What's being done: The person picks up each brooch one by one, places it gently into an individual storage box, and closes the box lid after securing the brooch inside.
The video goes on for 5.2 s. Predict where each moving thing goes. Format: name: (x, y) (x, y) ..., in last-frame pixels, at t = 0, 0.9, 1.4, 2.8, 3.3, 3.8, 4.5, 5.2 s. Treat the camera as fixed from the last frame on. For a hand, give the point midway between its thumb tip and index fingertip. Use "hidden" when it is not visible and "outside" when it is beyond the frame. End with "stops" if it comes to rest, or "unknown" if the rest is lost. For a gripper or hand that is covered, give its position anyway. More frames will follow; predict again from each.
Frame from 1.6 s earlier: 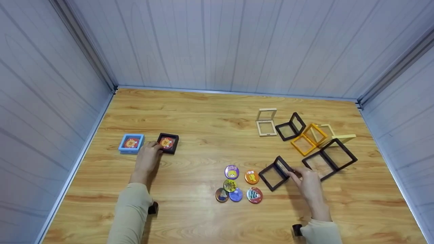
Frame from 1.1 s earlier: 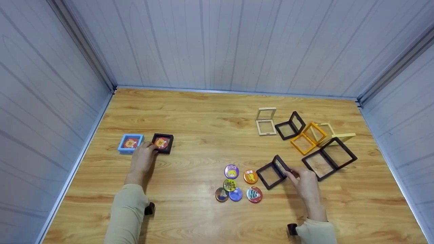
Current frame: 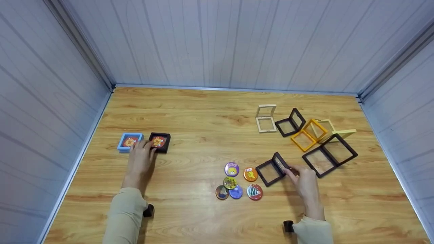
round purple brooch with yellow figure: (231, 169) (231, 169) (231, 169) (231, 169) (232, 169) (244, 170) (258, 172) (268, 172)
left hand: (152, 144) (187, 153) (213, 160) (231, 166) (232, 166) (243, 167) (257, 170) (267, 171)

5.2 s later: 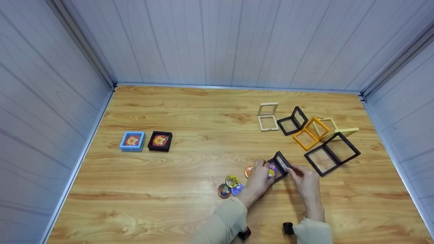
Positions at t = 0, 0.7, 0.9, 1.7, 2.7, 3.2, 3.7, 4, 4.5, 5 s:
left hand: (269, 170) (271, 169) (271, 169) (262, 167) stops
right hand: (287, 166) (286, 165) (287, 165) (287, 165) (285, 167) (278, 172) (271, 176) (270, 177) (268, 179) (267, 180)

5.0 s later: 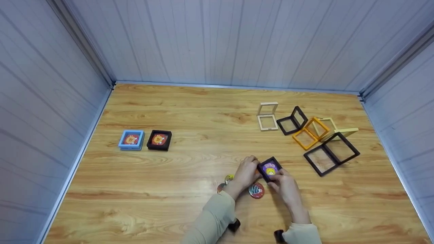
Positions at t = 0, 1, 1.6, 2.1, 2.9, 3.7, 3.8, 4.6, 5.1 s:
small black hinged storage box: (271, 169) (273, 170) (273, 170) (271, 167) (261, 155) (246, 148) (244, 148) (226, 142) (215, 141)
round purple brooch with yellow figure: (271, 169) (272, 170) (272, 170) (270, 167) (259, 155) (245, 148) (243, 148) (226, 142) (215, 141)
large black hinged storage box: (332, 155) (332, 155) (332, 155) (332, 155) (331, 155) (324, 157) (322, 158) (307, 160) (299, 161)
left hand: (259, 168) (263, 170) (264, 172) (260, 168) (251, 158) (238, 151) (237, 151) (221, 146) (211, 146)
right hand: (267, 179) (288, 171) (320, 164) (350, 153) (354, 151) (346, 154) (343, 155) (326, 158) (318, 159)

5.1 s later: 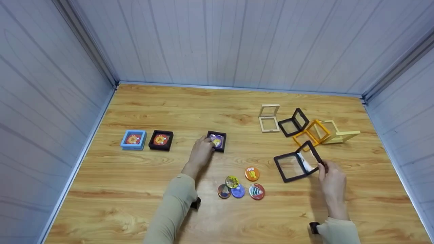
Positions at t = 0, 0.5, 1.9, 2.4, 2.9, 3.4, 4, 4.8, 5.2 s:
small black hinged storage box: (216, 142) (205, 140) (187, 141) stops
round purple brooch with yellow figure: (216, 142) (205, 140) (187, 141) stops
large black hinged storage box: (300, 163) (293, 164) (282, 166) stops
left hand: (212, 147) (201, 146) (184, 147) (183, 146) (193, 149) (215, 159) (240, 166) (252, 170) (252, 170)
right hand: (319, 161) (312, 162) (298, 165) stops

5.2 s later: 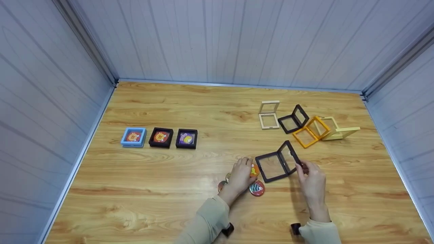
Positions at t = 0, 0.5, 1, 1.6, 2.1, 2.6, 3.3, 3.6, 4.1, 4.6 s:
round orange brooch with yellow figure: (252, 170) (252, 169) (258, 168) (268, 167) (272, 167) stops
left hand: (252, 167) (252, 167) (257, 165) (269, 164) (272, 163) (272, 164) (267, 161) (261, 160) (259, 162) (258, 162)
right hand: (296, 162) (296, 162) (296, 162) (296, 162) (296, 162) (296, 163) (295, 162) (295, 162) (293, 163) (282, 168)

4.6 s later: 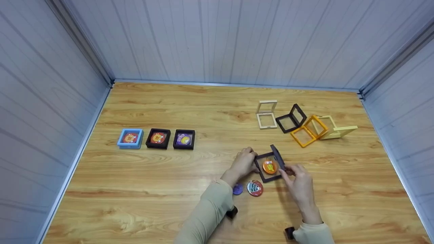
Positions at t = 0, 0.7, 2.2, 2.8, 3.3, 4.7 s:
large black hinged storage box: (273, 165) (271, 165) (271, 166) (273, 167) (271, 167) (252, 156)
round orange brooch with yellow figure: (270, 167) (270, 167) (269, 167) (271, 167) (269, 167) (251, 157)
left hand: (256, 162) (256, 163) (257, 159) (259, 165) (258, 167) (244, 162)
right hand: (280, 168) (266, 175) (264, 175) (278, 146) (279, 119) (270, 104)

